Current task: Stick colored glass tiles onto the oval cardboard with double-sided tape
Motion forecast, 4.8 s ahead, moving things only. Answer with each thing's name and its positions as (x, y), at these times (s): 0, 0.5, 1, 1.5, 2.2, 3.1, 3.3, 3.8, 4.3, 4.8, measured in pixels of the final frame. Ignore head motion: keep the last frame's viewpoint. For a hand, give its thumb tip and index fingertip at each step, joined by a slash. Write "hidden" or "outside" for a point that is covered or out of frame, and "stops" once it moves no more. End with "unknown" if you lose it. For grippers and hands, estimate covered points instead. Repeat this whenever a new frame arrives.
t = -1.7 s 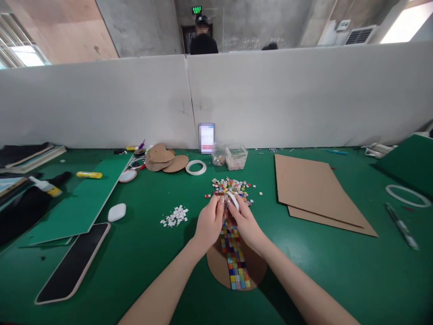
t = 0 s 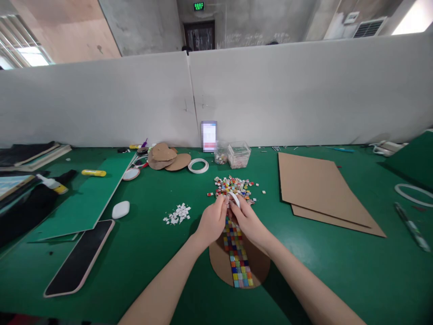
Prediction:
white double-sided tape roll: (234, 201) (236, 200) (238, 201) (245, 198) (240, 205) (241, 205) (242, 205) (240, 203) (248, 200) (263, 208)
small blue glass tile: hidden (230, 207) (228, 204) (224, 203) (230, 206) (230, 202) (231, 202) (231, 201) (234, 200) (239, 205)
left hand: (227, 203)/(227, 211) (228, 201)/(227, 211) (228, 197)/(227, 205) (228, 205)/(222, 212) (234, 203)/(228, 214) (230, 207)/(227, 219) (229, 207)/(227, 219) (232, 203)/(238, 209) (232, 203)/(231, 215) (235, 208)/(232, 217)
right hand: (231, 202)/(227, 204) (233, 203)/(227, 206) (231, 198)/(232, 206) (237, 195)/(234, 199) (231, 199)/(236, 213) (234, 198)/(237, 212) (235, 199)/(237, 212) (234, 201)/(234, 210) (241, 192)/(249, 209) (241, 194)/(248, 221)

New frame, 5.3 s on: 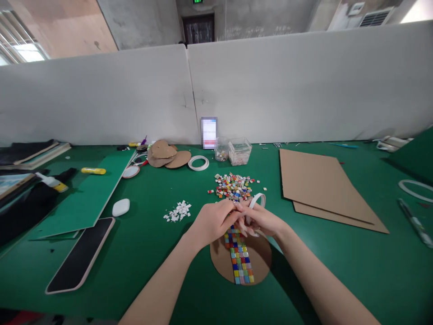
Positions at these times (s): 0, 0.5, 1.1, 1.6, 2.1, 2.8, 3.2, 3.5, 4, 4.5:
white double-sided tape roll: (256, 208) (262, 218) (267, 231) (261, 238) (264, 231) (266, 228) (266, 228) (266, 226) (272, 215) (271, 216)
left hand: (238, 212)/(238, 216) (230, 206)/(229, 214) (232, 206)/(228, 218) (230, 202)/(226, 215) (232, 206)/(228, 216) (233, 202)/(229, 216) (233, 203)/(230, 218) (234, 201)/(231, 217) (228, 194)/(232, 209) (230, 195)/(226, 207)
right hand: (237, 204)/(244, 230) (233, 200)/(232, 213) (237, 206)/(236, 216) (235, 205)/(240, 221) (234, 202)/(235, 215) (238, 199)/(238, 217) (238, 198)/(240, 216) (238, 196)/(240, 215) (246, 187)/(244, 202) (243, 190)/(243, 208)

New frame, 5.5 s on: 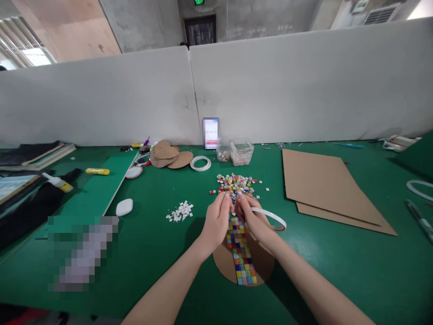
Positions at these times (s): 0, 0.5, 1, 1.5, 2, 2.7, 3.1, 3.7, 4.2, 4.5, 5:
white double-sided tape roll: (269, 219) (266, 224) (268, 222) (267, 220) (269, 216) (264, 220) (263, 222) (265, 223) (269, 226) (268, 229) (266, 233)
left hand: (228, 197)/(229, 210) (234, 202)/(232, 212) (234, 200)/(231, 214) (234, 201)/(232, 214) (236, 205)/(235, 217) (237, 203)/(231, 208) (234, 202)/(233, 195) (230, 203)/(232, 200) (225, 200)/(226, 207) (225, 200)/(225, 208) (232, 201)/(235, 199)
right hand: (240, 194)/(241, 210) (235, 199)/(227, 206) (237, 198)/(239, 213) (235, 198)/(241, 216) (242, 193)/(245, 212) (238, 199)/(238, 212) (241, 199)/(237, 214) (234, 206)/(222, 200) (238, 202)/(231, 220) (236, 202)/(231, 221) (234, 203)/(225, 202)

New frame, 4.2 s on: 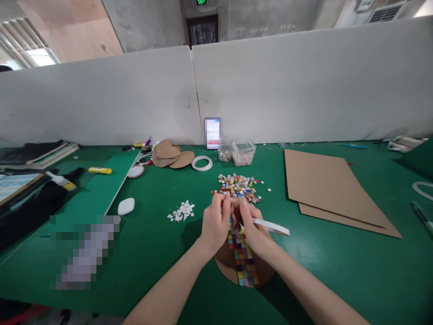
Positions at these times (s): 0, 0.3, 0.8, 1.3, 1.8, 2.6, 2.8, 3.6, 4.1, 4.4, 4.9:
white double-sided tape roll: (271, 227) (270, 230) (267, 234) (271, 231) (272, 231) (274, 232) (275, 237) (270, 243) (274, 234) (270, 242) (271, 238)
left hand: (226, 200)/(227, 207) (227, 200)/(227, 208) (234, 201)/(236, 199) (233, 199)/(241, 199) (235, 199)/(244, 198) (241, 206)/(241, 214) (239, 208)/(242, 215) (235, 206)/(233, 218) (239, 207)/(238, 216) (236, 208)/(233, 218) (235, 201)/(236, 214)
right hand: (240, 202)/(232, 220) (238, 202)/(233, 221) (236, 203)/(226, 202) (240, 199)/(229, 206) (241, 201)/(230, 203) (242, 203)/(237, 214) (244, 205)/(242, 218) (240, 207)/(239, 218) (243, 203)/(241, 216) (238, 208)/(236, 217) (240, 206)/(237, 214)

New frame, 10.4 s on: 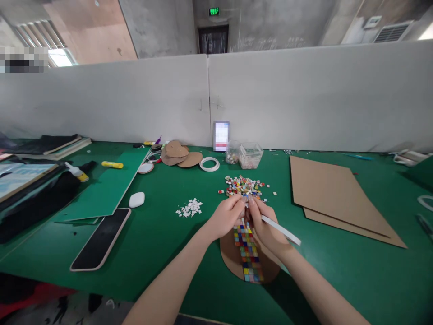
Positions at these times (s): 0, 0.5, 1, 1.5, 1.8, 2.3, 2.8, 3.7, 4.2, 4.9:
white double-sided tape roll: (281, 230) outside (325, 296) (325, 298) (326, 301) (331, 305) (330, 302) (334, 306) stops
small white tape backing scrap: (244, 200) (203, 257) (174, 253) (171, 204) (174, 202) (174, 203) (186, 197) (186, 198) (187, 202) (186, 196)
left hand: (248, 198)/(244, 209) (205, 262)/(205, 273) (174, 253)/(173, 278) (173, 205)/(172, 209) (176, 205)/(175, 219) (177, 206)/(178, 218) (186, 200)/(183, 211) (187, 201)/(184, 211) (189, 202)/(184, 211) (187, 201)/(181, 214)
right hand: (249, 201)/(246, 212) (283, 271)/(278, 298) (288, 254)/(286, 271) (286, 252)/(281, 268) (285, 254)/(282, 271) (288, 258)/(285, 272) (285, 255)/(281, 266) (288, 258)/(283, 268) (287, 260)/(286, 273) (286, 259)/(282, 270)

